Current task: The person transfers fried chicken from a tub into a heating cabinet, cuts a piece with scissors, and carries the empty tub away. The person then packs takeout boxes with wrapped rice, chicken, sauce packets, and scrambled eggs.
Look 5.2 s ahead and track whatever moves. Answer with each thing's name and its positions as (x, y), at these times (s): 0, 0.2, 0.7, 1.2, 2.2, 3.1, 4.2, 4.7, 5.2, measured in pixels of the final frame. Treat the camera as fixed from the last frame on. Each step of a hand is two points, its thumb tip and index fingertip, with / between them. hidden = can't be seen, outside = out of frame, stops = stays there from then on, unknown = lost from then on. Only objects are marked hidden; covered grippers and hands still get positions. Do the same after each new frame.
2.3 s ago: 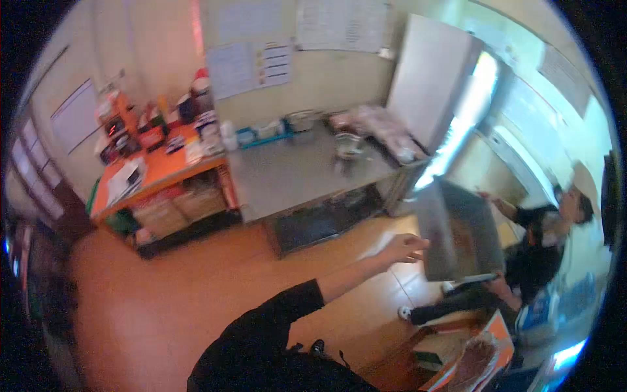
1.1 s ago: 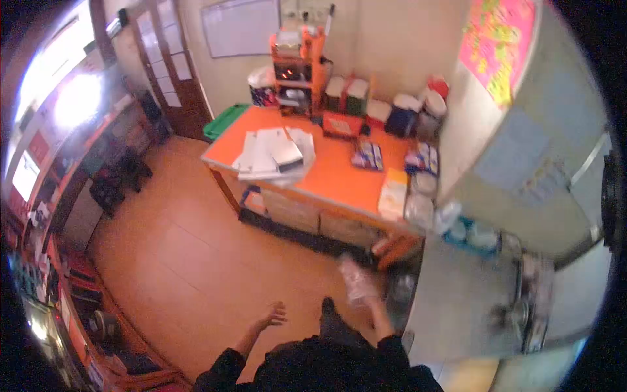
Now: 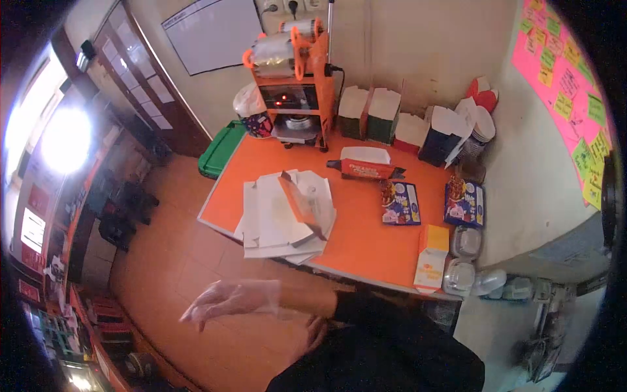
orange and navy takeout box: (365, 163) (365, 163) (365, 163) (368, 166) (323, 184) (146, 361) (77, 286) (59, 301) (59, 321)
orange and navy takeout box: hidden hidden hidden (374, 161) (332, 186) outside (87, 347) (86, 345) (82, 348)
left hand: (324, 324)/(323, 319) (330, 322)/(326, 320) (400, 266)/(397, 269) (390, 220)/(388, 210) (336, 210)/(322, 205) outside (92, 348)/(94, 349) (88, 347)/(91, 349) (82, 344)/(87, 348)
right hand: (232, 326)/(195, 312) (241, 318)/(220, 333) (367, 172)/(348, 152) (390, 171)/(385, 169) (337, 211)/(334, 207) (172, 369)/(170, 362) (78, 290)/(78, 286) (64, 301)/(64, 301) (64, 314)/(62, 315)

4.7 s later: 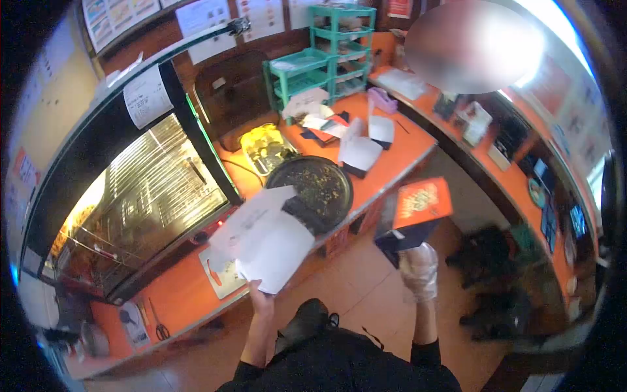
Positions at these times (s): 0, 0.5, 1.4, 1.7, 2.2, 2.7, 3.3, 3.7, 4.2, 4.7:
orange and navy takeout box: (411, 220) (343, 181) (361, 152) stops
orange and navy takeout box: (268, 245) (265, 209) outside outside hidden hidden hidden hidden hidden hidden
left hand: (258, 279)/(259, 269) (269, 244)/(264, 237) outside outside unknown
right hand: (405, 256)/(407, 252) (365, 196)/(362, 188) outside outside unknown

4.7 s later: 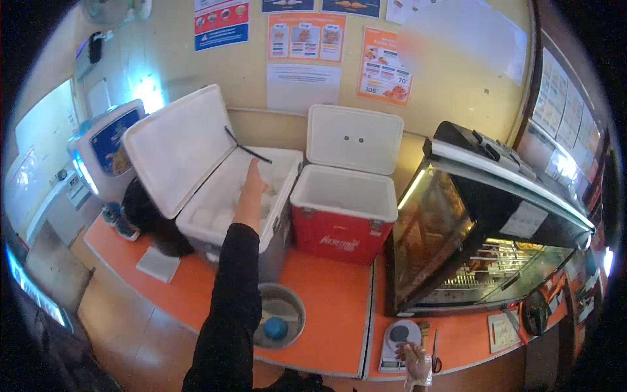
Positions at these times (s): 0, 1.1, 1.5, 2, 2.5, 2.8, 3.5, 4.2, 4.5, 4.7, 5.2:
orange and navy takeout box: (559, 293) (559, 293) (559, 293) (559, 293) (559, 293) (559, 293) (559, 293) (559, 293) (555, 295) (558, 298) (557, 318)
wrapped rice ball: hidden (285, 133) (353, 308) (503, 364) (548, 352) (544, 336) (556, 309) (543, 310) stops
wrapped rice ball: hidden hidden hidden hidden hidden hidden (586, 288) (579, 279) (587, 273) stops
left hand: (260, 159)/(258, 165) (291, 148)/(294, 145) (373, 320)/(379, 314) (520, 363)/(516, 357) (559, 340)/(555, 345) (556, 325)/(552, 325) (564, 300)/(559, 299) (554, 315)/(551, 317) (550, 314)/(543, 316) (549, 316)/(544, 313) (550, 312)/(544, 309)
right hand: (408, 346)/(401, 349) outside outside (529, 371)/(533, 364) (558, 349)/(559, 351) (563, 322)/(561, 322) (568, 302)/(563, 300) (551, 304)/(553, 294) (555, 288)/(555, 285) (558, 293)/(557, 292) (556, 312)/(554, 311)

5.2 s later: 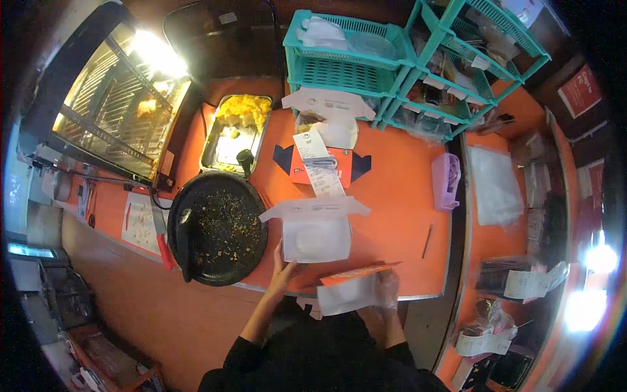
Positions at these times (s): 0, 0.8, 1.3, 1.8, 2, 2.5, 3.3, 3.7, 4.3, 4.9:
orange and navy takeout box: (349, 290) (311, 275) (311, 275) (301, 275) (299, 276) (308, 278) stops
small green sauce packet: hidden hidden hidden hidden hidden (405, 200) (303, 222) stops
small green sauce packet: hidden hidden hidden hidden hidden (402, 205) (306, 264) (309, 265) hidden hidden
red-brown sauce packet: hidden hidden hidden hidden hidden hidden hidden hidden (438, 65) (431, 167)
left hand: (294, 260)/(281, 240) (327, 254)/(328, 231) (358, 239)/(357, 226) (369, 257)/(371, 248) (364, 241)/(366, 233) (396, 211)/(393, 198) (317, 276)/(315, 264) (320, 281)/(311, 260) (310, 283)/(311, 276) (417, 165)/(395, 138)
right hand: (381, 272)/(380, 266) (387, 282)/(388, 279) (432, 170)/(433, 164) (421, 126)/(421, 119) (423, 129)/(425, 123) (410, 199)/(409, 183) (324, 233)/(326, 222) (467, 120)/(468, 117) (435, 67)/(444, 69) (438, 138)/(437, 131)

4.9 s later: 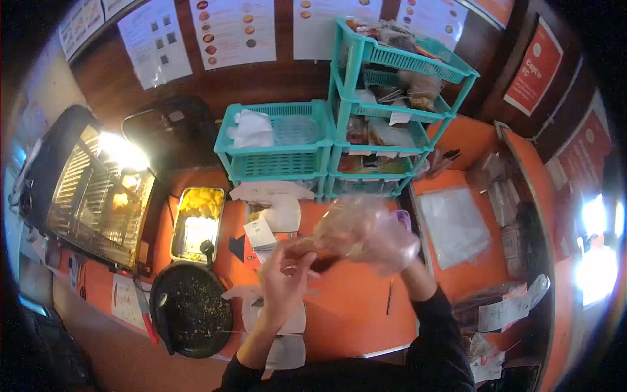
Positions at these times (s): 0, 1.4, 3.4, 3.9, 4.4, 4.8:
red-brown sauce packet: (326, 259) (278, 306) hidden hidden (270, 297) (270, 297)
red-brown sauce packet: (307, 246) (241, 342) (266, 341) stops
black serving scoop: (207, 248) (207, 248) (207, 225) (207, 211) (204, 251) (210, 256)
left hand: (313, 260)/(292, 239) (235, 343)/(230, 343) (174, 345)/(177, 339) (174, 341)/(178, 334) (180, 344)/(183, 336) (186, 357)/(188, 350)
right hand: (331, 230)/(330, 223) (276, 305)/(274, 302) (205, 234)/(214, 229) (207, 224)/(205, 202) (198, 251)/(207, 247) (214, 260)/(220, 258)

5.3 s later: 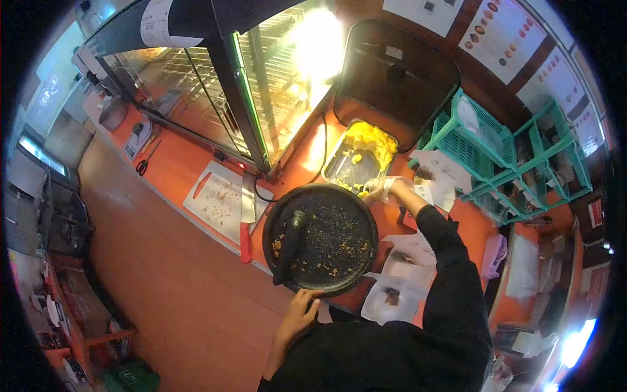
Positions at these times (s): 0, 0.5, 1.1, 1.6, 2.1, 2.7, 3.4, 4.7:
black serving scoop: (362, 192) (397, 191) (399, 264) (404, 254) (371, 136) (363, 153) (366, 193) (403, 262)
left hand: (317, 301)/(320, 292) (406, 291)/(415, 273) (382, 321)/(386, 322) (379, 317)/(386, 314) (350, 304)/(354, 299) (351, 291)/(356, 286) (351, 298)/(358, 291) (358, 314)/(368, 306)
right hand: (369, 204)/(373, 199) (405, 196)/(406, 202) (403, 282)/(404, 271) (411, 259)/(408, 250) (366, 153)/(380, 131) (362, 172)/(359, 157) (367, 202)/(369, 195) (424, 254)/(424, 257)

